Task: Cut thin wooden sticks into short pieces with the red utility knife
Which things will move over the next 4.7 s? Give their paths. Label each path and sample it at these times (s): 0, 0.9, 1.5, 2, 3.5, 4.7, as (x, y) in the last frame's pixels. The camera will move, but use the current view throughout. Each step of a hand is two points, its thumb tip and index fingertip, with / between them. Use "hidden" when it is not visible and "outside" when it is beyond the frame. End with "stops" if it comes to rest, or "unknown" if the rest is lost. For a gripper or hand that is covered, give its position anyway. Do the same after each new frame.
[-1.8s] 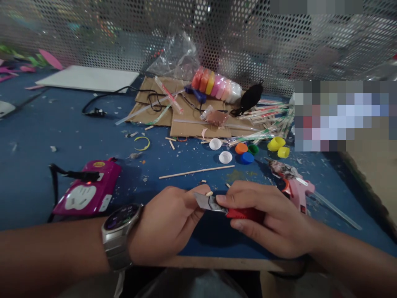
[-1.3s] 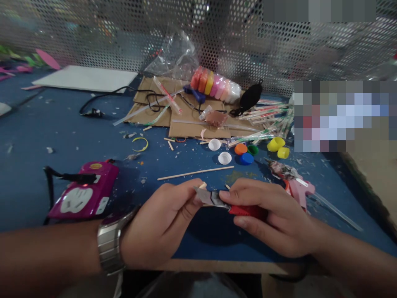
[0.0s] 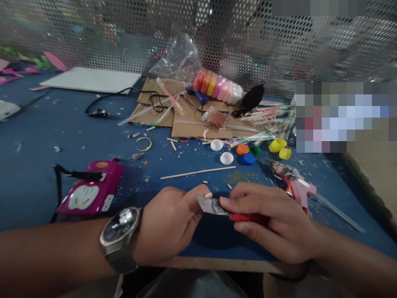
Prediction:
red utility knife: (236, 215) (234, 219) (235, 217) (232, 205) (234, 198) (236, 199)
short wooden stick: (207, 196) (209, 200) (209, 198) (208, 186) (198, 177) (198, 176)
left hand: (200, 198)/(202, 215) (199, 201)/(204, 217) (201, 201)/(203, 219) (210, 190)/(207, 215) (206, 176)/(204, 203) (203, 179)/(204, 201)
right hand: (236, 226)/(216, 207) (235, 230)/(215, 214) (235, 229)/(216, 210) (232, 217)/(214, 193) (234, 209)/(216, 188) (234, 212)/(217, 189)

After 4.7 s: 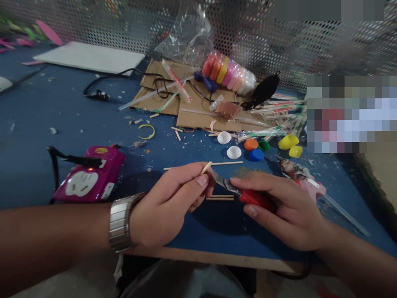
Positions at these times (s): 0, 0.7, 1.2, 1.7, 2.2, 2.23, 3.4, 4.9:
red utility knife: (245, 195) (245, 197) (245, 198) (244, 196) (247, 197) (247, 197) (243, 200) (241, 213)
short wooden stick: (205, 169) (206, 171) (206, 172) (210, 192) (205, 169) (205, 169) (213, 179) (213, 194)
left hand: (211, 172)/(210, 196) (232, 185)/(203, 203) (216, 174)/(199, 206) (237, 205)/(195, 222) (216, 172)/(194, 199) (216, 171)/(195, 198) (216, 187)/(215, 209) (278, 257)/(195, 222)
right hand: (241, 208)/(226, 184) (242, 209)/(226, 186) (243, 210)/(227, 189) (243, 208)/(226, 185) (244, 209)/(230, 185) (244, 210)/(229, 185) (241, 212)/(226, 191) (243, 222)/(224, 205)

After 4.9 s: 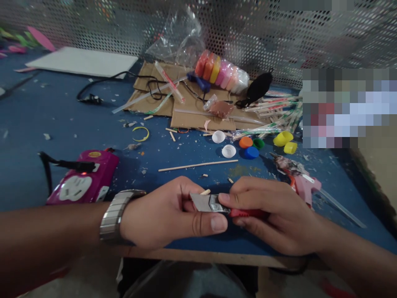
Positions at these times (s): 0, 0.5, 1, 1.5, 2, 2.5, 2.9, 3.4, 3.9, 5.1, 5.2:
red utility knife: (233, 212) (233, 214) (234, 216) (233, 212) (233, 209) (238, 196) (243, 186) (240, 192) stops
short wooden stick: (203, 194) (202, 196) (201, 197) (193, 193) (189, 186) (193, 176) (200, 165) (201, 167) (205, 173) stops
left hand: (264, 254)/(186, 222) (240, 238)/(185, 225) (242, 240)/(182, 227) (239, 230)/(182, 222) (244, 217)/(183, 215) (222, 186)/(195, 194) (209, 168)/(198, 185) (206, 171)/(201, 188) (208, 177)/(206, 192) stops
right hand: (236, 220)/(215, 204) (237, 223)/(217, 207) (237, 223)/(217, 208) (236, 219)/(217, 204) (235, 217)/(217, 200) (237, 209)/(221, 185) (238, 199)/(226, 176) (238, 205)/(223, 182) stops

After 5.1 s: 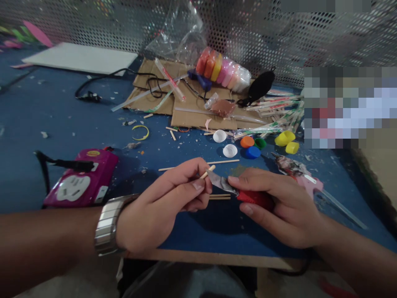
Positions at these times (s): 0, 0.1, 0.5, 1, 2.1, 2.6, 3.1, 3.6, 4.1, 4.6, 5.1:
red utility knife: (242, 195) (242, 195) (242, 197) (242, 197) (241, 205) (240, 206) (239, 206) stops
short wooden stick: (207, 173) (207, 173) (206, 173) (207, 174) (206, 181) (207, 182) (207, 183) (207, 184) (208, 182) (208, 185) (205, 181)
left hand: (210, 176)/(209, 193) (210, 176)/(209, 194) (206, 176)/(211, 195) (206, 176)/(212, 191) (220, 181)/(198, 208) (222, 200)/(203, 215) (222, 197)/(199, 211) (219, 197)/(201, 215) (216, 195)/(207, 210) (222, 199)/(203, 221) (222, 193)/(205, 220)
right hand: (240, 207)/(224, 184) (241, 207)/(224, 184) (239, 210)/(223, 185) (241, 211)/(224, 186) (242, 216)/(222, 193) (240, 216)/(220, 193) (239, 216)/(221, 195) (236, 215)/(218, 196) (233, 213)/(216, 194) (238, 217)/(218, 197) (237, 217)/(217, 195)

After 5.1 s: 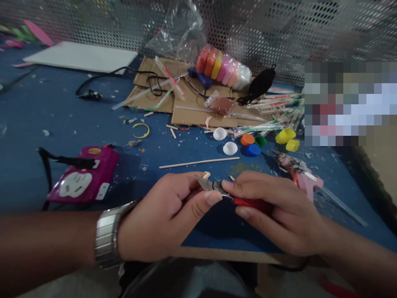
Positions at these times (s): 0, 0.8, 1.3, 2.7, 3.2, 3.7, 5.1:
red utility knife: (236, 200) (237, 196) (242, 182) (238, 190) (238, 191) (238, 192) (237, 197)
short wooden stick: (205, 177) (197, 171) (184, 155) (202, 166) (205, 169) (207, 170) (206, 176)
left hand: (222, 188)/(205, 215) (222, 184)/(199, 203) (204, 162)/(183, 185) (207, 169)/(205, 196) (211, 173)/(212, 196) (215, 177)/(213, 199) (236, 198)/(202, 208)
right hand: (237, 213)/(217, 191) (237, 208)/(218, 185) (237, 194)/(223, 172) (236, 206)/(220, 181) (236, 204)/(220, 178) (237, 207)/(219, 179) (239, 212)/(217, 185)

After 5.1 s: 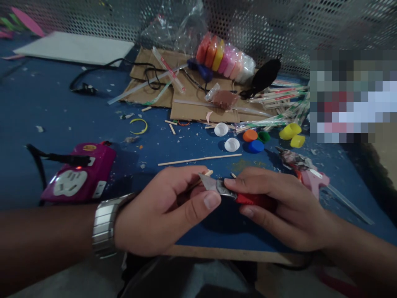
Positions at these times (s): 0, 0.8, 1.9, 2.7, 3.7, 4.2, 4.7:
red utility knife: (240, 197) (240, 206) (250, 195) (241, 165) (239, 164) (243, 164) (255, 162)
short wooden stick: (207, 175) (202, 183) (200, 180) (216, 193) (204, 171) (206, 178) (212, 198)
left hand: (239, 199)/(202, 209) (246, 230)/(195, 218) (250, 221)/(184, 201) (219, 193)/(223, 204) (222, 177)/(209, 186) (220, 184)/(210, 191) (217, 202)/(216, 207)
right hand: (242, 212)/(219, 184) (243, 217)/(222, 195) (247, 205)/(234, 181) (234, 175)/(230, 150) (240, 173)/(230, 170) (248, 165)/(247, 173) (245, 173)/(253, 133)

